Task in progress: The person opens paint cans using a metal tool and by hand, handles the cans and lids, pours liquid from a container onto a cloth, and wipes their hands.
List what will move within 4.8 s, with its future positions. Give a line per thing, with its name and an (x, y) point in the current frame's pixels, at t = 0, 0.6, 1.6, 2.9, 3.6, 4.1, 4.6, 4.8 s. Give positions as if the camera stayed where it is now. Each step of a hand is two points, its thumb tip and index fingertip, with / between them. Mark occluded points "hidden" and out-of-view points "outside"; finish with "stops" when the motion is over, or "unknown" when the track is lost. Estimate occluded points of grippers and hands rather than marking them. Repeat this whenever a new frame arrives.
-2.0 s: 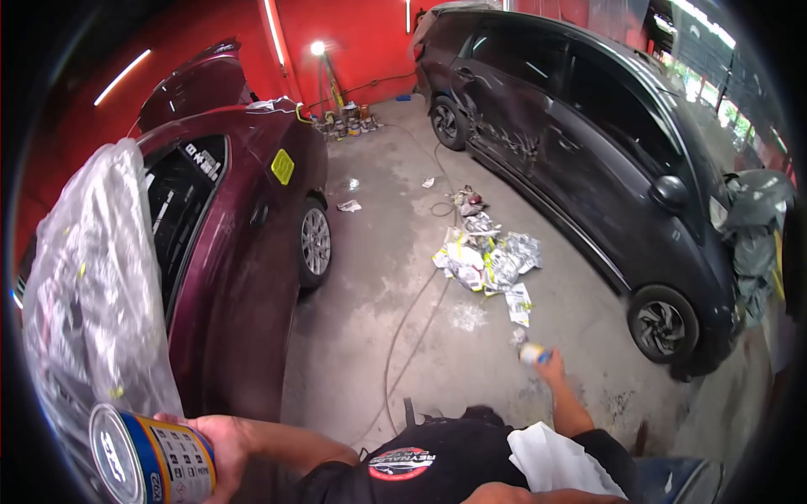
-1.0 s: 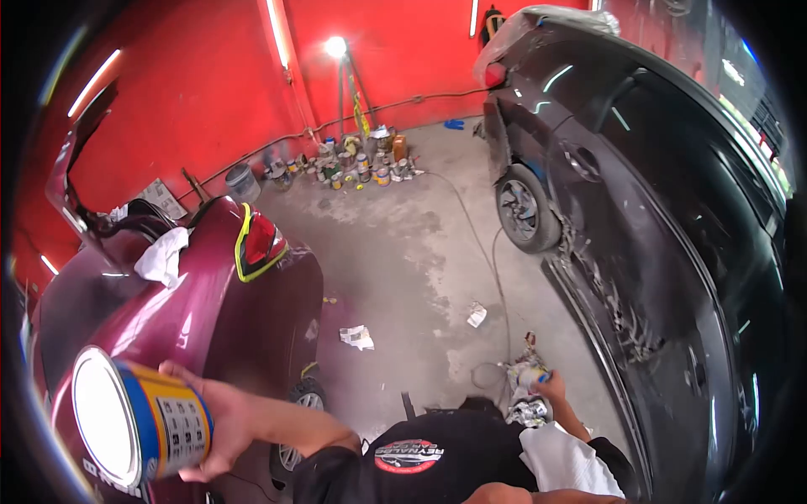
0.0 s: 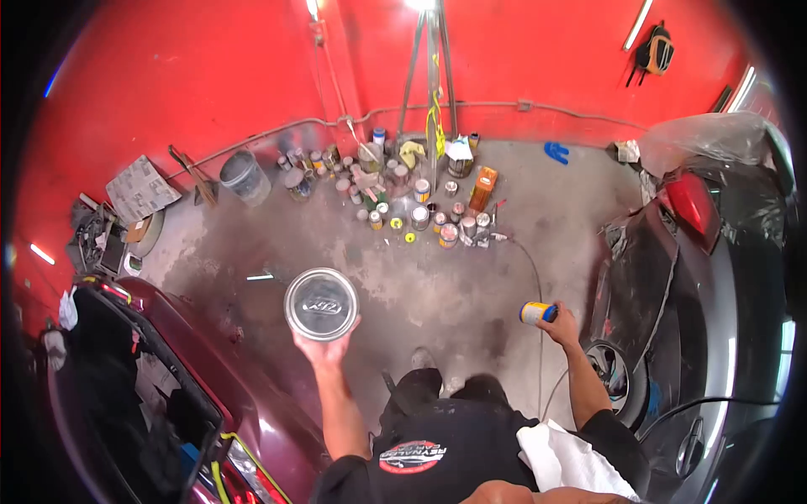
large blue and yellow paint can: (322, 305) (380, 225) (409, 252) (402, 240) stops
small blue and yellow can: (538, 312) (435, 237) (427, 235) stops
long flat metal stick: hidden hidden hidden hidden (403, 211) (458, 204) (448, 189) (449, 191)
left hand: (288, 311)/(316, 283) (362, 222)/(377, 224) (410, 241)/(410, 252) (371, 184)/(363, 174) (373, 184)/(366, 177) (387, 170)/(394, 158) (406, 171)/(409, 164) (407, 162)/(406, 157)
right hand: (538, 320)/(557, 299) (438, 241)/(441, 227) (435, 223)/(439, 209) (397, 196)/(401, 192) (423, 211)/(424, 211) (472, 187)/(473, 190) (443, 186)/(450, 178) (450, 186)/(452, 181)

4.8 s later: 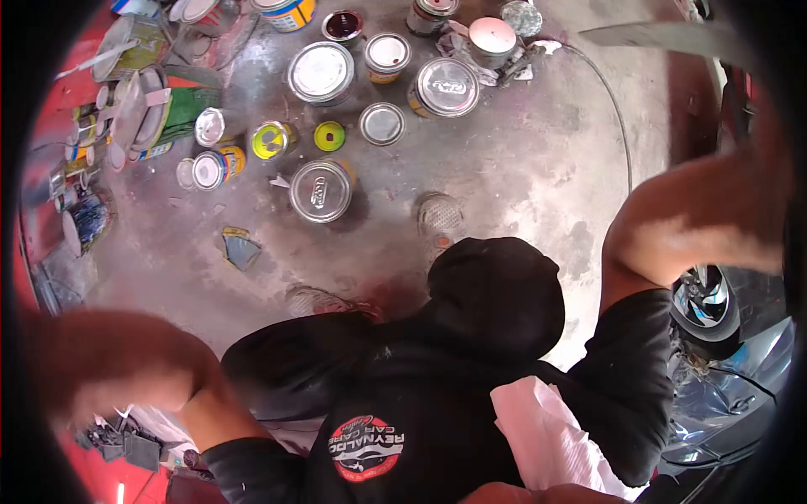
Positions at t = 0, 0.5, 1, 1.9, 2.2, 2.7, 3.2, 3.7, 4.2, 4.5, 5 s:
small blue and yellow can: (386, 58) (386, 58) (386, 58) (395, 51) (441, 49) (491, 72) (483, 64) (487, 65) (466, 74) (472, 68) (466, 63)
long flat metal stick: (668, 38) (699, 181) (680, 313) (465, 153) (540, 111) (599, 119) (597, 113) (512, 95) (508, 117) (513, 86) (492, 26)
small round metal lid: (387, 52) (387, 52) (387, 52) (397, 46) (443, 46) (491, 66) (483, 60) (484, 58) (431, 31) (408, 36) (421, 136)

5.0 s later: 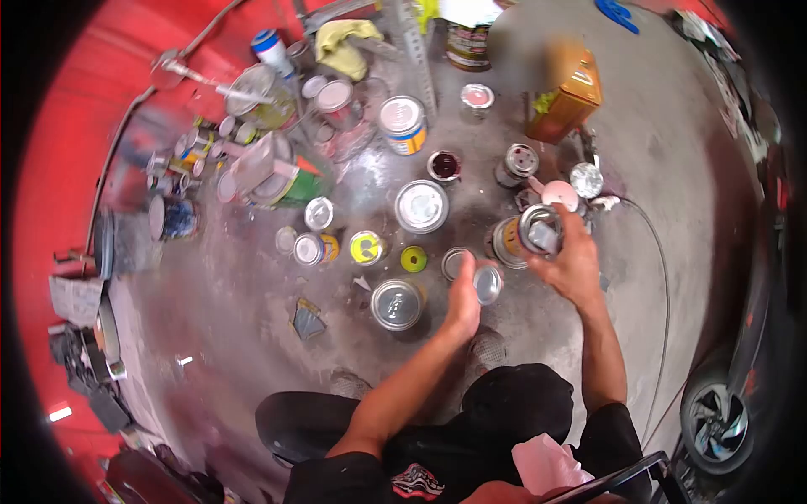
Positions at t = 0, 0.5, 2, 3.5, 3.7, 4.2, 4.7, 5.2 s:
small blue and yellow can: (531, 233) (484, 180) (480, 196) stops
long flat metal stick: (555, 204) (532, 193) (555, 281) (531, 315) (532, 311) (494, 292) (515, 284) (526, 293)
small round metal lid: (487, 283) (476, 321) (520, 240) stops
small round metal lid: (456, 265) (456, 265) (456, 265) (459, 269) (457, 270) (457, 270) (439, 258) (412, 211)
left hand: (461, 250)/(493, 262) (460, 292)/(480, 304) (475, 262)/(465, 227) (465, 286)/(462, 246) (464, 286)/(462, 246) (464, 286)/(459, 246) (448, 271)/(444, 238) (421, 227)/(401, 194)
right hand: (527, 247)/(552, 199) (486, 196)/(493, 156) (543, 241)/(542, 244) (490, 278)/(492, 269) (486, 278)/(489, 266) (475, 268)/(477, 276) (493, 288)/(506, 277) (507, 291)/(518, 293)

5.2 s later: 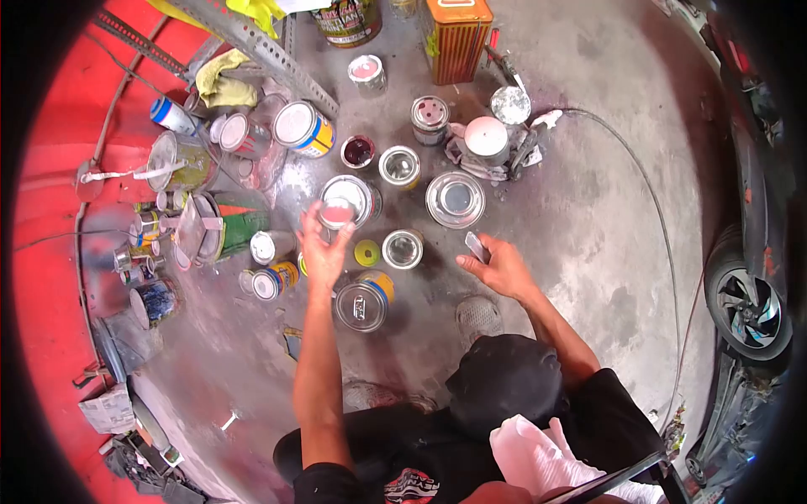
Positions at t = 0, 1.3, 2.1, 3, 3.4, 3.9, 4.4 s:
small blue and yellow can: (400, 168) (438, 277) (436, 251) (421, 249) (421, 248) (412, 244) (405, 245)
long flat metal stick: (482, 251) hidden (494, 261) (477, 238) (478, 236) (457, 212) (424, 210)
left hand: (351, 224)/(320, 200) (423, 314)/(389, 205) (293, 364)/(266, 317) (293, 359)/(266, 313) (295, 360)/(267, 313) (294, 359)/(264, 315) (292, 363)/(264, 321)
right hand: (458, 256)/(475, 253) (449, 290)/(442, 223) (445, 279)/(434, 227) (433, 276)/(399, 225) (433, 276)/(400, 225) (423, 273)/(392, 229) (409, 276)/(381, 232)

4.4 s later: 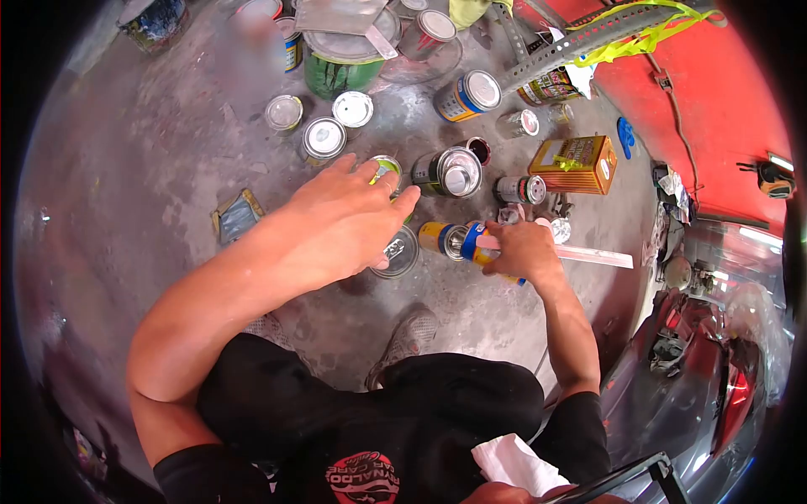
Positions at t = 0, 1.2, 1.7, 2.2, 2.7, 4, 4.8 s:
small blue and yellow can: (485, 247) (502, 265) (540, 291) (537, 212) (493, 206) stops
long flat metal stick: (555, 251) hidden hidden (557, 307) (530, 309) (482, 313) (481, 307)
left hand: (375, 254)/(403, 187) (413, 254)/(430, 191) (536, 310)/(566, 258) (540, 241)/(545, 192) (485, 215)/(508, 186) (396, 274)/(436, 227) (380, 275)/(421, 236)
right hand: (489, 270)/(489, 225) (498, 281)/(517, 242) (529, 294)/(569, 281) (546, 290)/(564, 283) (550, 310)/(543, 301) (462, 289)/(461, 289) (437, 274)/(430, 252)

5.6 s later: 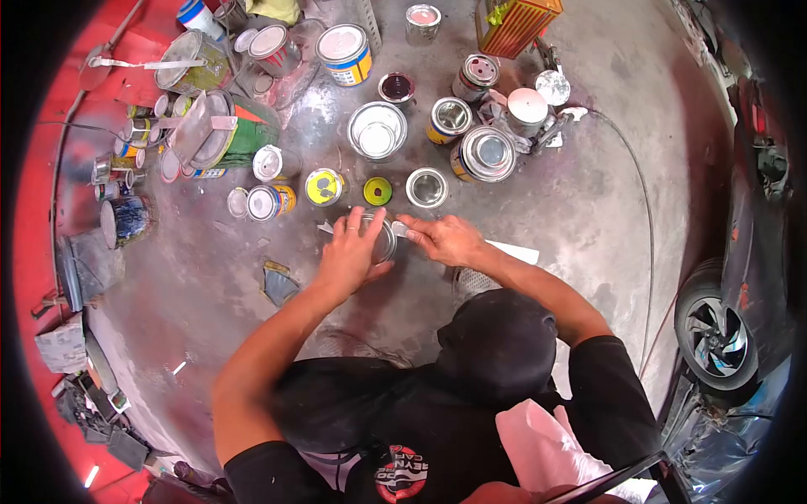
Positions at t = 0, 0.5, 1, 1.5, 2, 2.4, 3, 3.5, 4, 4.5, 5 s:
large blue and yellow paint can: (376, 239) (376, 245) (383, 245) (384, 247) (389, 252) stops
long flat metal stick: (467, 243) (478, 247) (474, 226) (439, 247) (486, 241) (477, 249) (492, 241) (453, 249) (499, 252) (448, 260) (469, 250)
left hand: (386, 269)/(382, 209) (365, 268)/(386, 214) (395, 269)/(380, 207) (398, 270)/(380, 205) (385, 282)/(390, 220) (390, 279)/(387, 222) (403, 269)/(391, 213) (413, 268)/(393, 212) (385, 281)/(407, 225) (386, 283)/(406, 231) (394, 281)/(407, 227)
right hand: (408, 234)/(399, 214) (410, 236)/(410, 222) (406, 221)/(421, 220) (413, 234)/(423, 239) (418, 234)/(441, 232) (422, 239)/(440, 240) (423, 230)/(444, 229) (425, 235)/(433, 244) (431, 240)/(450, 241) (428, 244)/(430, 256) (453, 249)/(456, 239)

